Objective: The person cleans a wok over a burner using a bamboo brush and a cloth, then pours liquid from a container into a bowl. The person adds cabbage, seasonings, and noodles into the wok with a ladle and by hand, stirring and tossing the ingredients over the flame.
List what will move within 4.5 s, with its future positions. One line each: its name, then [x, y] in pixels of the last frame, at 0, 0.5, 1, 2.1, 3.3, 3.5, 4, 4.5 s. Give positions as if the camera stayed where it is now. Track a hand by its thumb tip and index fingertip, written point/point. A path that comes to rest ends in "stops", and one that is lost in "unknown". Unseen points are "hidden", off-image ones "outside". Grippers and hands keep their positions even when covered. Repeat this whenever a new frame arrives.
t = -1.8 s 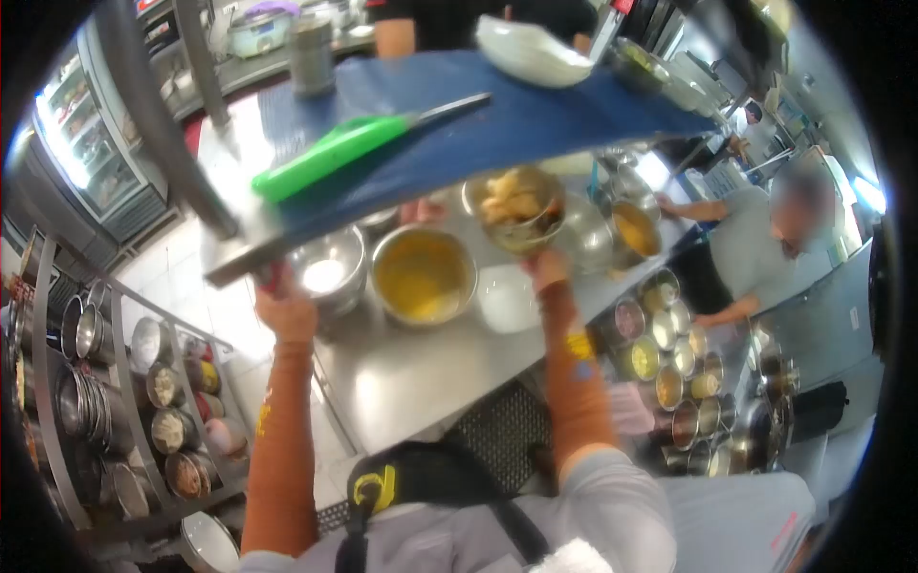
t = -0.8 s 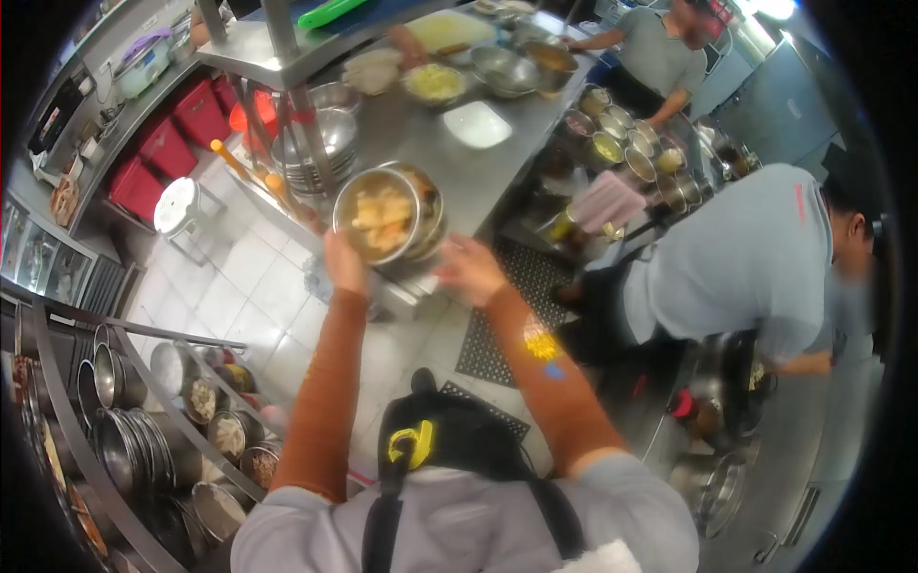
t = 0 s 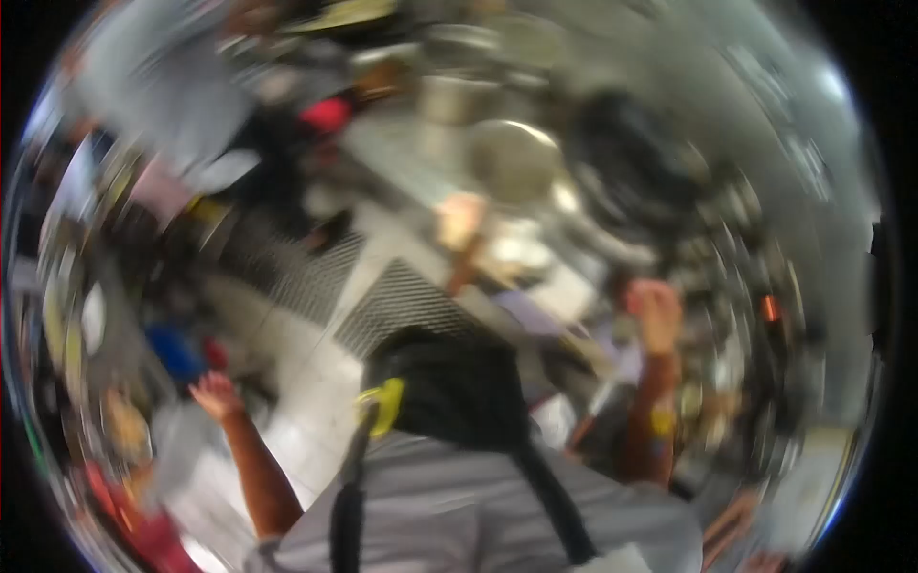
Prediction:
long steel ladle with wooden handle: hidden [638, 341] [771, 253] [701, 219] [660, 244] stops
handful of sliced red onion: hidden hidden hidden hidden [643, 320] [645, 319] [684, 334] [625, 174]
left hand: [194, 388]/[204, 380] [408, 246]/[410, 249] [538, 217]/[537, 218] [524, 241]/[525, 237] [613, 291]/[607, 283] [601, 293]/[596, 286] [573, 292]/[570, 286] [429, 329]/[421, 318]
right hand: [642, 289]/[638, 290] [593, 405]/[596, 410] [757, 290]/[767, 278] [695, 283]/[706, 262] [691, 323]/[688, 319] [692, 324]/[691, 320] [717, 327]/[719, 322] [702, 176]/[701, 167]

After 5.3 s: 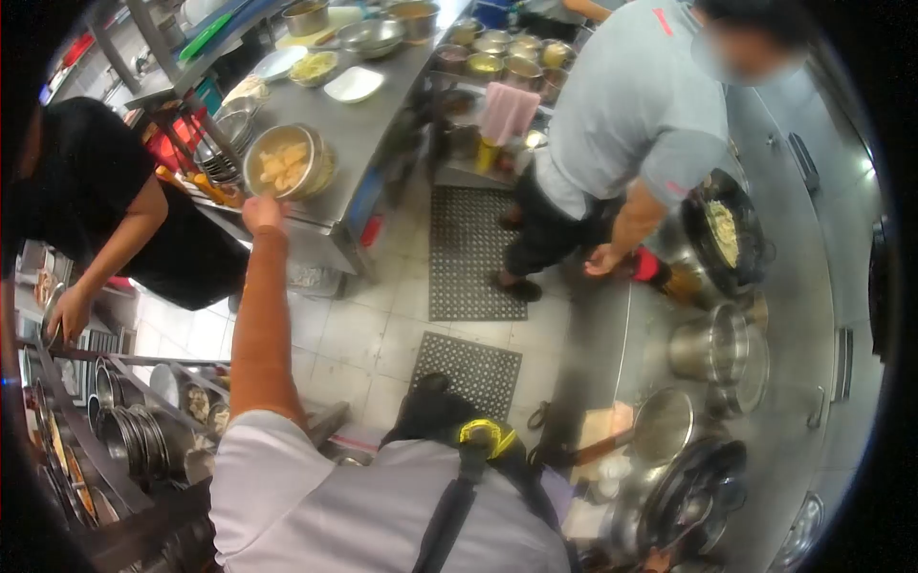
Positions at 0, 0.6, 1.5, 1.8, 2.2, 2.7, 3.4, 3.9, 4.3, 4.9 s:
small steel bowl of fried pieces: [280, 162] [642, 410] [664, 423] stops
steel vegetable bowl: [307, 163] [307, 163] [307, 163] [295, 159] [364, 150] [709, 484] [729, 533] [724, 497] [497, 260] hidden
long steel ladle with wooden handle: [696, 523] [683, 535] [695, 523] [694, 529] [692, 537] [682, 570] outside [693, 565] [708, 563] [745, 495]
handful of sliced red onion: [678, 493] [678, 493] hidden hidden [702, 526] [688, 537] [715, 527] hidden hidden hidden
chopped cabbage and mixed vegetables: hidden [293, 161] [293, 161] [294, 158] [358, 145] [698, 445] [684, 507] stops
left hand: [269, 187]/[271, 191] [618, 391]/[613, 388] [329, 193]/[337, 200] [292, 168]/[298, 172] [341, 176]/[343, 177] [692, 464]/[689, 462] [727, 510]/[727, 508] [702, 476]/[697, 477] [456, 278]/[456, 277] [267, 117]/[278, 110]
right hand: [653, 547]/[661, 547] [635, 558]/[657, 559] [637, 547]/[661, 537] [637, 551]/[660, 541] [639, 570]/[656, 562] outside outside outside [669, 559]/[665, 560] [744, 499]/[743, 498]

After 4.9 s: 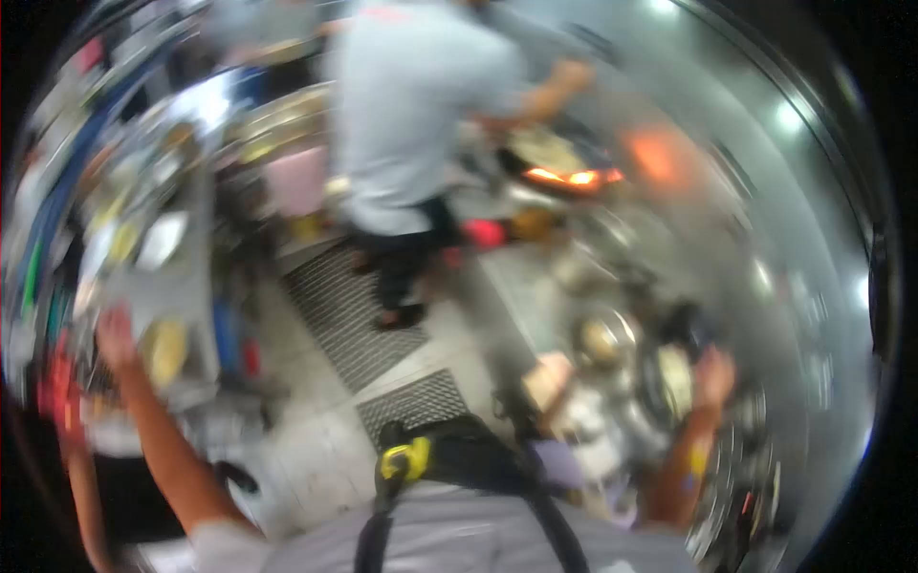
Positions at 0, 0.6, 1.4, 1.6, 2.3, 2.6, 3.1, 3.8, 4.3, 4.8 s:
long steel ladle with wooden handle: [713, 340] [694, 284] [740, 353] [724, 393] [704, 293] [692, 294] [738, 384] [752, 445] [747, 483] [750, 485]
left hand: [111, 320]/[116, 307] [397, 475]/[392, 476] [414, 401]/[411, 394] [454, 381]/[450, 381] [441, 400]/[439, 402] [388, 458]/[383, 457] [471, 405]/[465, 403] [459, 464]/[458, 456] [477, 478]/[472, 473] [480, 485]/[475, 481]
right hand: [716, 351]/[716, 350] [681, 302]/[681, 304] [744, 389]/[739, 391] [711, 440]/[711, 432] [689, 331]/[692, 323] [692, 308]/[690, 307] [726, 433]/[724, 421] [729, 470]/[733, 465] [728, 502]/[727, 503] [743, 493]/[742, 495]

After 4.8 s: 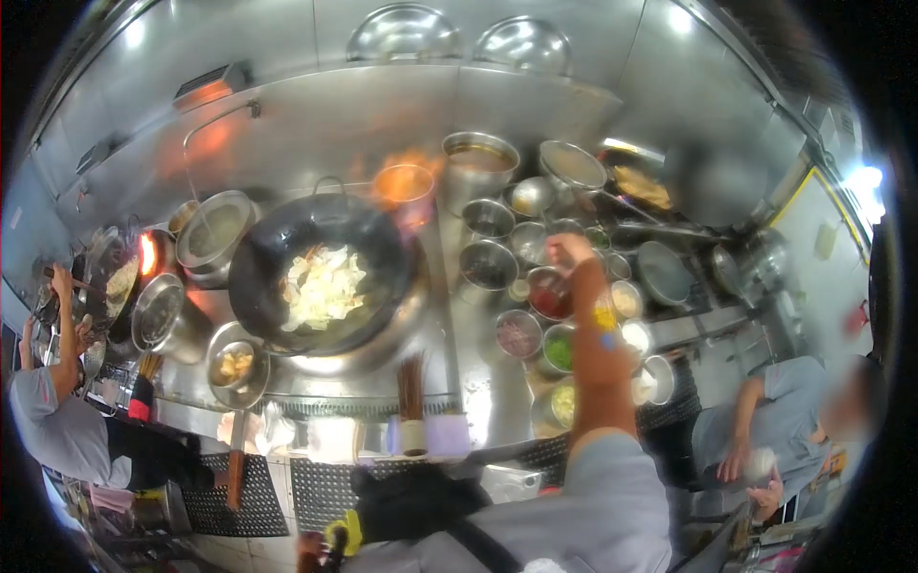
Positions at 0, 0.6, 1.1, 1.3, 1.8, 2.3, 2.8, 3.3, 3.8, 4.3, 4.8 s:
long steel ladle with wooden handle: [545, 223] [461, 263] [498, 254] [503, 258] [505, 252] [518, 248] [435, 267] [463, 297] [484, 316] [491, 308] [471, 307]
left hand: [325, 536]/[323, 536] [315, 526]/[316, 525] [306, 534]/[309, 537] [309, 543]/[312, 544] [312, 536]/[312, 533] [308, 532]/[310, 530] [311, 534]/[312, 531] [295, 532]/[299, 532] [286, 504]/[288, 506] [291, 518]/[290, 515] [299, 508]/[301, 511]
right hand: [551, 240]/[551, 243] [506, 345]/[501, 340] [511, 309]/[519, 304] [515, 294]/[525, 297] [532, 282]/[533, 288] [536, 293]/[535, 295] [482, 345]/[477, 334] [472, 389]/[482, 360] [515, 368]/[515, 371] [507, 368]/[512, 361] [520, 356]/[518, 359]

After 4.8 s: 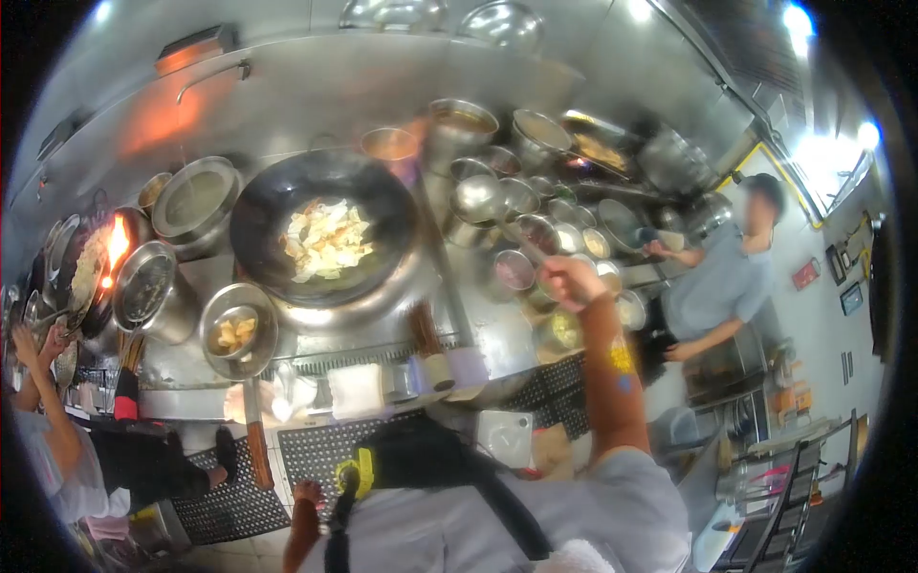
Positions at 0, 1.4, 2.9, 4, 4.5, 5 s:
long steel ladle with wooden handle: [506, 229] [369, 236] [578, 246] [593, 251] [585, 239] [581, 235]
small metal seasoning spoon: hidden hidden [621, 276] [630, 267] [603, 250] [600, 251]
left hand: [317, 482]/[318, 485] [295, 323]/[297, 314] [565, 286]/[558, 274] [587, 270]/[581, 268] [580, 260]/[577, 258] [577, 256]/[573, 255]
right hand: [551, 265]/[549, 268] [410, 312]/[406, 282] [641, 270]/[641, 277] [654, 270]/[650, 276] [626, 245]/[624, 253] [623, 250]/[619, 258]

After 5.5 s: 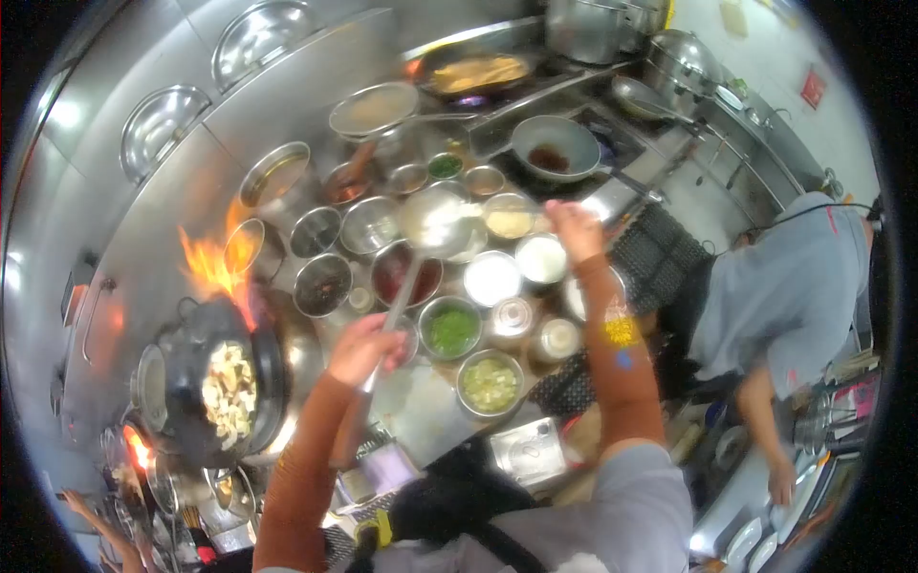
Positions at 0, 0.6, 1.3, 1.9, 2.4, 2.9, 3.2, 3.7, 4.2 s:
long steel ladle with wooden handle: [403, 297] [342, 322] [345, 324] [364, 314] [372, 336] [336, 409] [299, 473] [284, 514] [354, 510]
small metal seasoning spoon: [505, 209] [472, 223] [471, 230] [491, 205] [600, 295] stops
sauce squeeze bottle with pale cap: [556, 341] [556, 341] [556, 341] [556, 341] [556, 341] [546, 338] [442, 391] [440, 465] [516, 429]
left hand: [400, 336]/[406, 327] [350, 361]/[355, 352] [352, 368]/[355, 357] [372, 344]/[376, 342] [364, 385]/[372, 368] [327, 470]/[335, 446] [299, 510]/[308, 496] [285, 542]/[294, 529] [337, 543]/[347, 530]
right hand: [549, 204]/[549, 217] [491, 204]/[498, 211] [483, 219]/[492, 228] [532, 198]/[534, 211] [607, 303]/[626, 283] [518, 363]/[553, 321] [438, 424]/[442, 389] [427, 503]/[431, 476] [495, 467]/[518, 431]

